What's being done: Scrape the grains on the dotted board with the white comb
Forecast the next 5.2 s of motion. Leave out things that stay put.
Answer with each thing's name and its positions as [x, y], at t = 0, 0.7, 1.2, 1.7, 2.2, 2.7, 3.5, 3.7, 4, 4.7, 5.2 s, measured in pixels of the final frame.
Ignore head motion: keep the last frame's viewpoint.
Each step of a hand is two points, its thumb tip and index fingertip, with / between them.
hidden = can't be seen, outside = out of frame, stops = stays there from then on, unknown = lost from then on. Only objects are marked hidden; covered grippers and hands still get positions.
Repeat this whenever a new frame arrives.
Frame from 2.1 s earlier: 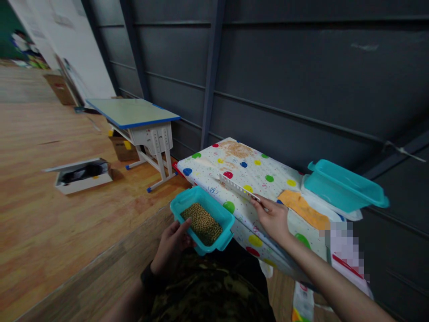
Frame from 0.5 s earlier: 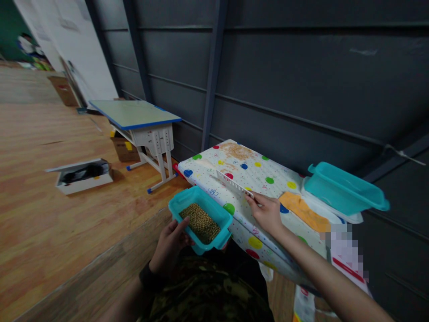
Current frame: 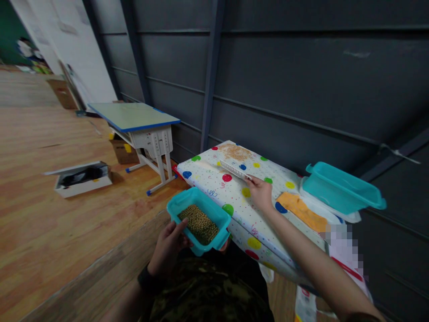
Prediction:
white comb scraper: [235, 173] [233, 173] [231, 174] [231, 177] [232, 184] [237, 188] [234, 174] stops
right hand: [246, 178]/[243, 177] [246, 180]/[242, 178] [245, 181]/[241, 178] [244, 183]/[241, 181] [246, 191]/[242, 191] [252, 195]/[249, 196] [249, 180]/[247, 180] [249, 182]/[246, 181] [248, 183]/[245, 182] stops

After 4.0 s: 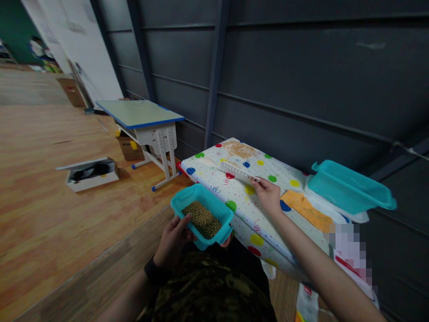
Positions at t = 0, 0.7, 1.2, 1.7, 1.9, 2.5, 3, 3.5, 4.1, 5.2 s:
white comb scraper: [239, 173] [236, 175] [237, 173] [228, 189] [241, 174] [239, 162] [239, 161] [234, 164] [235, 168] [235, 171]
right hand: [251, 181]/[248, 179] [249, 182]/[246, 180] [250, 181]/[246, 181] [244, 194]/[243, 199] [253, 183]/[255, 194] [250, 168]/[248, 166] [250, 167]/[248, 167] [248, 169]/[246, 169] [248, 173]/[245, 173] [247, 176]/[245, 177]

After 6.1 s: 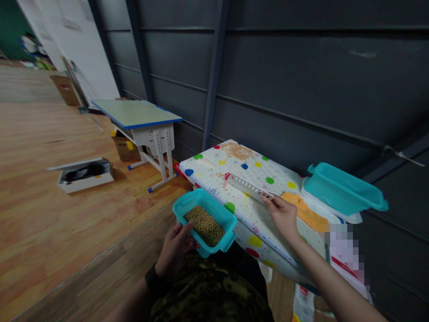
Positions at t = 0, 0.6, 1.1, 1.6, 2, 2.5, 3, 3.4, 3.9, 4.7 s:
white comb scraper: [249, 188] [246, 197] [243, 178] [235, 173] [233, 172] [228, 178] [226, 179] [226, 182] [230, 187] [243, 177]
small teal tub of grains: [204, 222] [206, 223] [207, 223] [200, 217] [200, 217] [200, 217] [200, 216] [199, 216] [198, 213] [198, 213]
left hand: [196, 221]/[193, 227] [196, 222]/[194, 227] [196, 222]/[194, 226] [193, 217]/[189, 224] [193, 216]/[189, 223] [193, 216]/[188, 223] [193, 216]/[188, 223] [192, 216]/[188, 222] [191, 212]/[185, 221] [191, 212]/[186, 221]
right hand: [263, 196]/[260, 197] [260, 207]/[258, 213] [255, 185]/[258, 198] [247, 181]/[244, 183] [245, 180]/[242, 180] [242, 184]/[238, 182] [241, 186]/[237, 184] [241, 188]/[237, 188] [246, 194]/[243, 194] [255, 185]/[256, 194]

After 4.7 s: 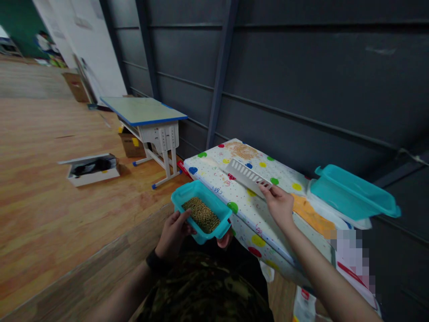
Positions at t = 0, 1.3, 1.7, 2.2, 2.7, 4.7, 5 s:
white comb scraper: [247, 177] [240, 194] [250, 186] [236, 180] [239, 162] hidden [229, 159]
small teal tub of grains: [202, 211] [203, 215] [203, 215] [202, 216] [203, 218] stops
left hand: [195, 210]/[189, 218] [195, 213]/[190, 221] [196, 213]/[191, 219] [194, 215]/[188, 223] [193, 217]/[190, 224] [194, 221]/[188, 227] [195, 220]/[189, 228]
right hand: [260, 186]/[260, 195] [256, 205]/[252, 204] [264, 197]/[264, 206] [248, 181]/[250, 184] [248, 165]/[249, 167] unknown

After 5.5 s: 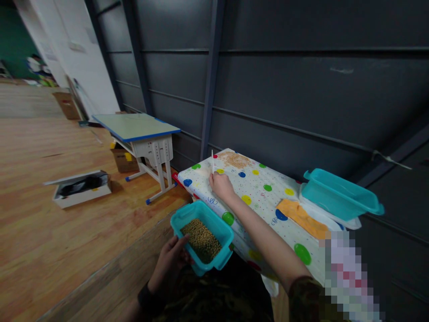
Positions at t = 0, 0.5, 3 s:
white comb scraper: [212, 164] [225, 168] [229, 165]
right hand: [211, 175]/[213, 178] [238, 171]/[237, 177] [233, 177]/[232, 178]

